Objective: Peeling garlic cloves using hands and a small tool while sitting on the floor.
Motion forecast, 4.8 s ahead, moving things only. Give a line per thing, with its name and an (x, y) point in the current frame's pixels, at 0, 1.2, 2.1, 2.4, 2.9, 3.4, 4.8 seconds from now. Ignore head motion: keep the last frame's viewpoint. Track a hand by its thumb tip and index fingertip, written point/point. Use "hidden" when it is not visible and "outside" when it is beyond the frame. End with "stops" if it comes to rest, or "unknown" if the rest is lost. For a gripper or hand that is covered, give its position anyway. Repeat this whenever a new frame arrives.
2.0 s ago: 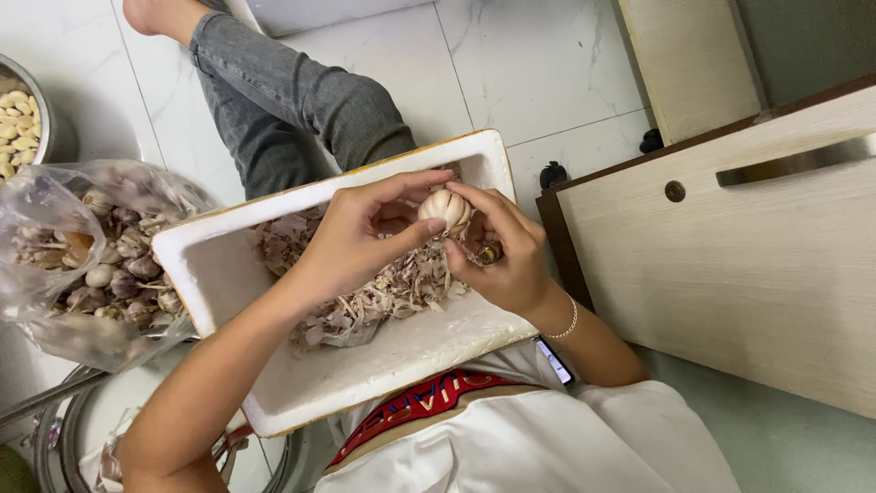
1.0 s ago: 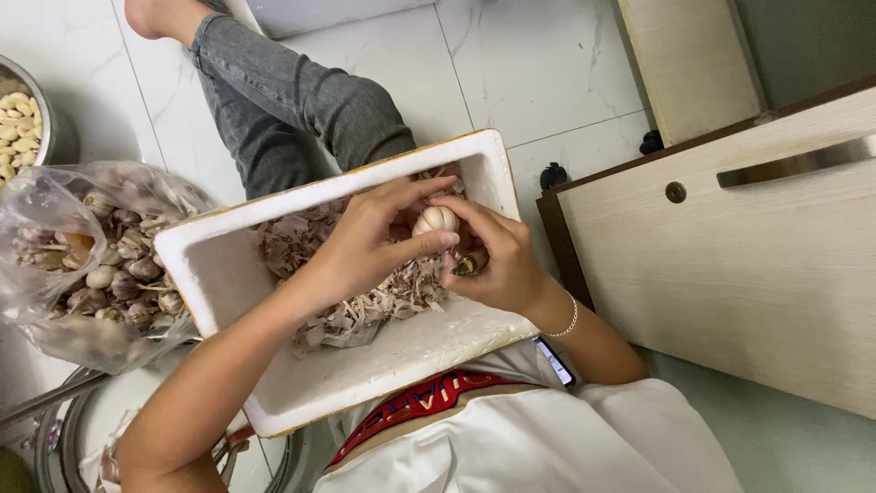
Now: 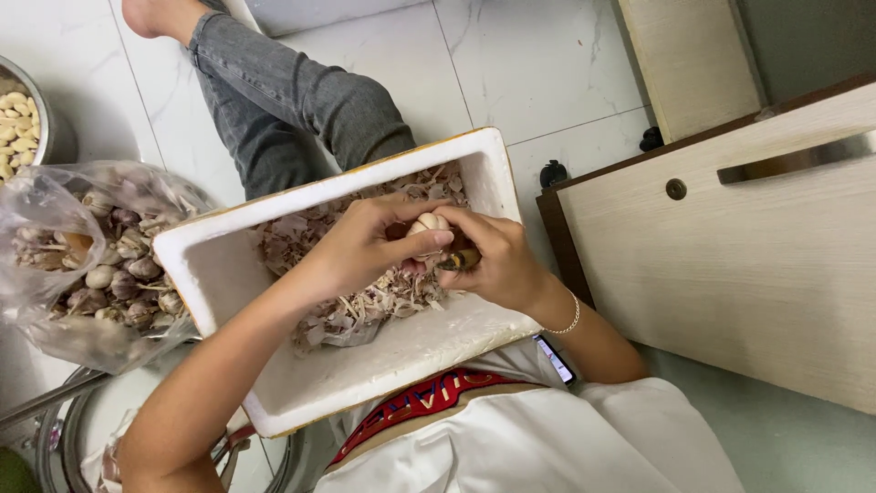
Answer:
garlic bulb: (428, 230) (409, 197) (407, 262) stops
garlic clove: hidden (470, 197) (454, 209) (454, 206) (471, 200) (452, 214) (435, 219)
small wooden-handled knife: (461, 257) (506, 215) (506, 222) (500, 218) (531, 206) (518, 233) (460, 234)
left hand: (446, 231)/(447, 204) (428, 207)/(434, 182) (427, 227)/(453, 191) (444, 224)/(458, 188) (455, 229)/(471, 222) (458, 225)/(464, 191) (438, 234)/(435, 206)
right hand: (438, 250)/(430, 215) (473, 202)/(457, 183) (453, 213)/(456, 196) (453, 206)/(455, 187) (482, 196)/(479, 179) (458, 220)/(466, 201) (469, 251)/(452, 216)

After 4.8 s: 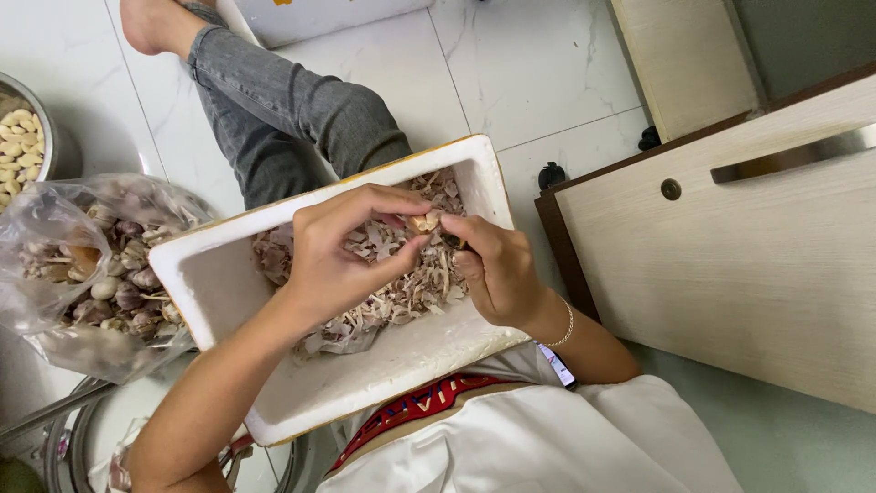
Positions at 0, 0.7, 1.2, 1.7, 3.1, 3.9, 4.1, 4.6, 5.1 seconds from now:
small wooden-handled knife: (453, 236) (454, 235) (464, 233) (467, 228) (432, 291) (492, 268) (485, 264) (481, 268) (490, 262)
left hand: (429, 235)/(425, 208) (427, 236)/(426, 212) (428, 234)/(424, 205) (424, 234)/(417, 197) (419, 216)/(423, 189) (437, 229)/(446, 223) (437, 225)/(447, 219) (440, 220)/(448, 218) (439, 234)/(446, 228)
right hand: (463, 252)/(445, 218) (464, 244)/(439, 216) (476, 237)/(448, 213) (488, 241)/(462, 217) (419, 298)/(417, 284) (456, 237)/(453, 217) (454, 230)/(450, 216) (458, 226)/(456, 220) (472, 223)/(464, 214)

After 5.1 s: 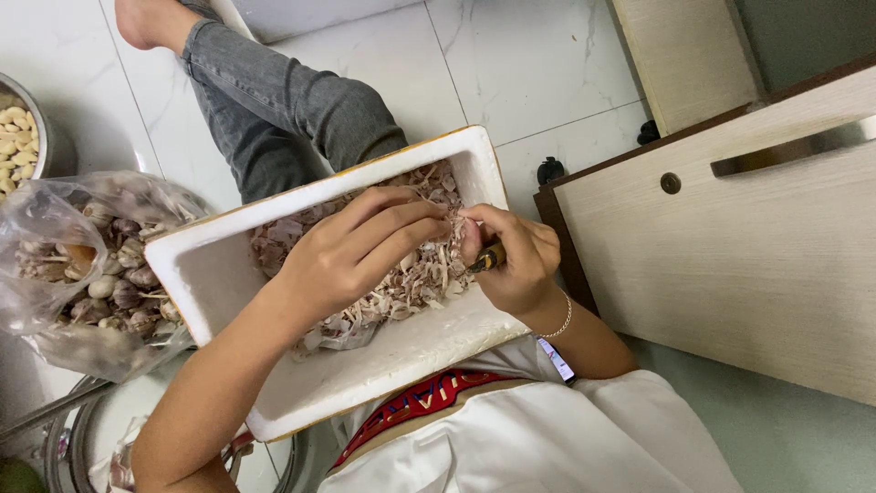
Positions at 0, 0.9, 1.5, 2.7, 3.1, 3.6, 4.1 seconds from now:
garlic clove: hidden (419, 206) (436, 225) (433, 226) (417, 206) (418, 208) (437, 224)
small wooden-handled knife: (489, 257) (421, 291) (490, 260) (492, 253) (424, 311) (436, 286) (487, 257)
left hand: (437, 229)/(444, 223) (419, 208)/(427, 194) (428, 225)/(438, 220) (424, 226)/(439, 213) (413, 213)/(422, 196) (417, 212)/(422, 198) (432, 232)/(432, 227)
right hand: (470, 218)/(462, 210) (414, 292)/(413, 274) (457, 229)/(456, 216) (475, 218)/(472, 214) (414, 275)/(406, 271) (417, 271)/(419, 257) (457, 231)/(459, 215)

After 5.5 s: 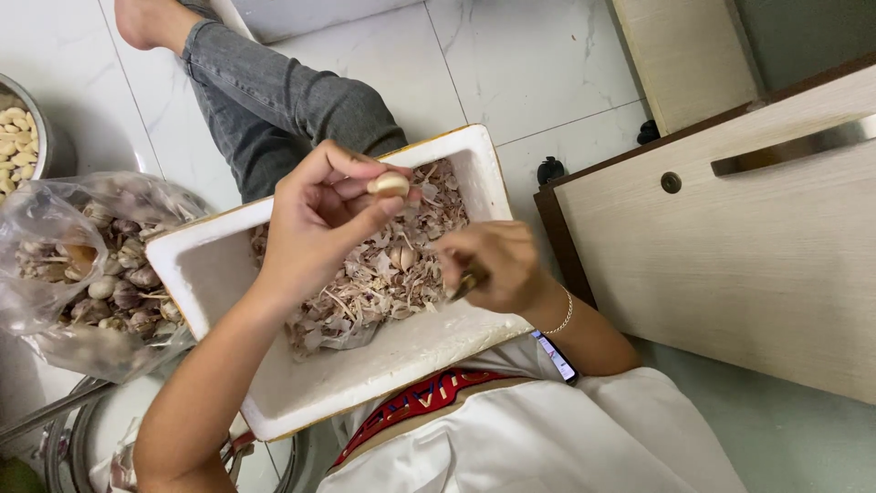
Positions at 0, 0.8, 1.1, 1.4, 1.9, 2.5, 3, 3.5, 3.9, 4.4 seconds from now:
garlic clove: (389, 185) (425, 216) (431, 223) (432, 225) (436, 226) (437, 226) (437, 226) (437, 227) (419, 205) (424, 209)
small wooden-handled knife: (468, 281) (490, 260) (484, 268) (477, 271) (463, 266) (493, 263) (482, 266) (492, 255) (426, 305) (474, 268)
left hand: (401, 208)/(388, 177) (428, 220)/(440, 203) (429, 223)/(440, 218) (429, 223)/(442, 220) (433, 226)/(444, 218) (430, 228)/(441, 215) (428, 219)/(442, 216) (427, 225)/(441, 215) (424, 224)/(423, 189) (423, 216)/(434, 186)
right hand: (433, 257)/(436, 248) (455, 226)/(449, 209) (451, 230)/(446, 213) (452, 229)/(449, 219) (456, 225)/(452, 218) (467, 231)/(463, 218) (453, 230)/(451, 215) (469, 222)/(469, 213) (409, 278)/(397, 275) (436, 256)/(440, 235)

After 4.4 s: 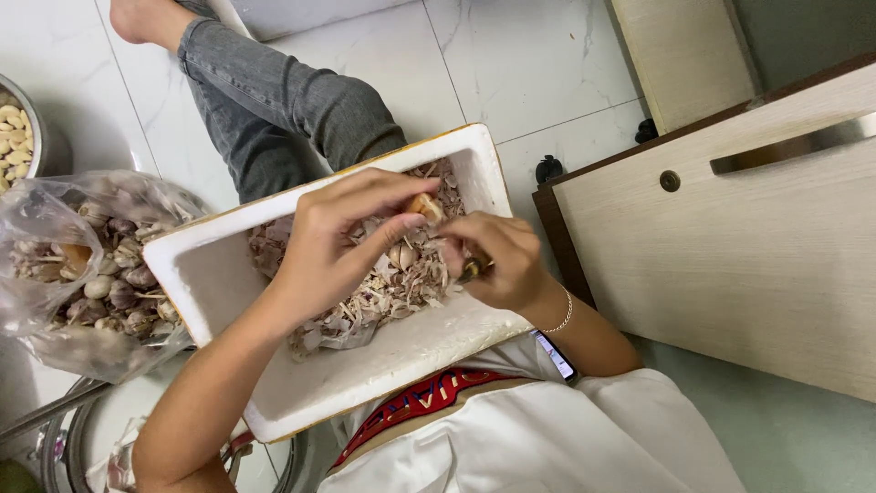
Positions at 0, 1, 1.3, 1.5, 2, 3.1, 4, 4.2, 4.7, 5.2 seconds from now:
garlic clove: (424, 208) (429, 219) (432, 221) (433, 223) (434, 216) (439, 211) (449, 209) (448, 211) (442, 214) (439, 215)
small wooden-handled knife: (474, 267) (480, 252) (477, 250) (476, 247) (474, 241) (471, 230) (472, 225) (471, 224) (467, 233) (483, 233)
left hand: (423, 215)/(434, 185) (431, 227)/(439, 204) (434, 227)/(443, 205) (433, 228)/(444, 207) (434, 222)/(441, 205) (429, 226)/(441, 198) (423, 223)/(448, 189) (437, 227)/(451, 182) (425, 222)/(443, 182) (424, 219)/(443, 181)
right hand: (436, 256)/(440, 235) (449, 231)/(453, 231) (448, 231)/(457, 230) (442, 235)/(454, 228) (445, 228)/(453, 226) (447, 219)/(450, 213) (455, 216)/(452, 205) (451, 216)/(453, 202) (442, 215)/(447, 213) (440, 218)/(447, 215)

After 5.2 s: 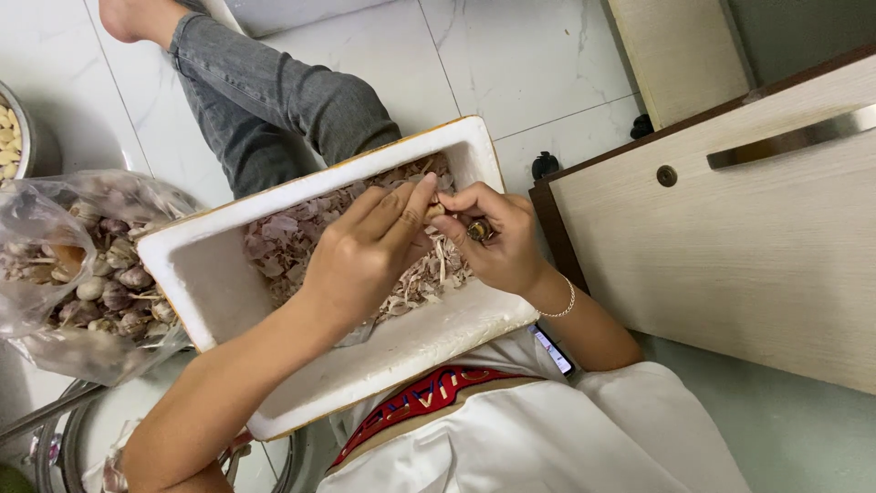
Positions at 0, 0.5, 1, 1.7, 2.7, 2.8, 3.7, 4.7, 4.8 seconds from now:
small wooden-handled knife: (480, 229) (486, 215) (491, 210) (501, 221) (506, 232) (507, 236) (492, 259) (502, 246) (501, 245)
left hand: (421, 215)/(440, 177) (419, 213)/(442, 172) (411, 202)/(441, 171) (391, 191)/(402, 169) (409, 221)/(399, 213) (418, 213)/(415, 201) (420, 222)/(412, 236) (378, 230)/(369, 229) (377, 233)/(369, 230)
right hand: (437, 214)/(444, 211) (433, 222)/(448, 188) (434, 212)/(444, 189) (448, 212)/(441, 188) (441, 214)/(447, 194) (445, 214)/(454, 187) (435, 226)/(437, 214) (441, 231)/(450, 213) (440, 231)/(449, 212)

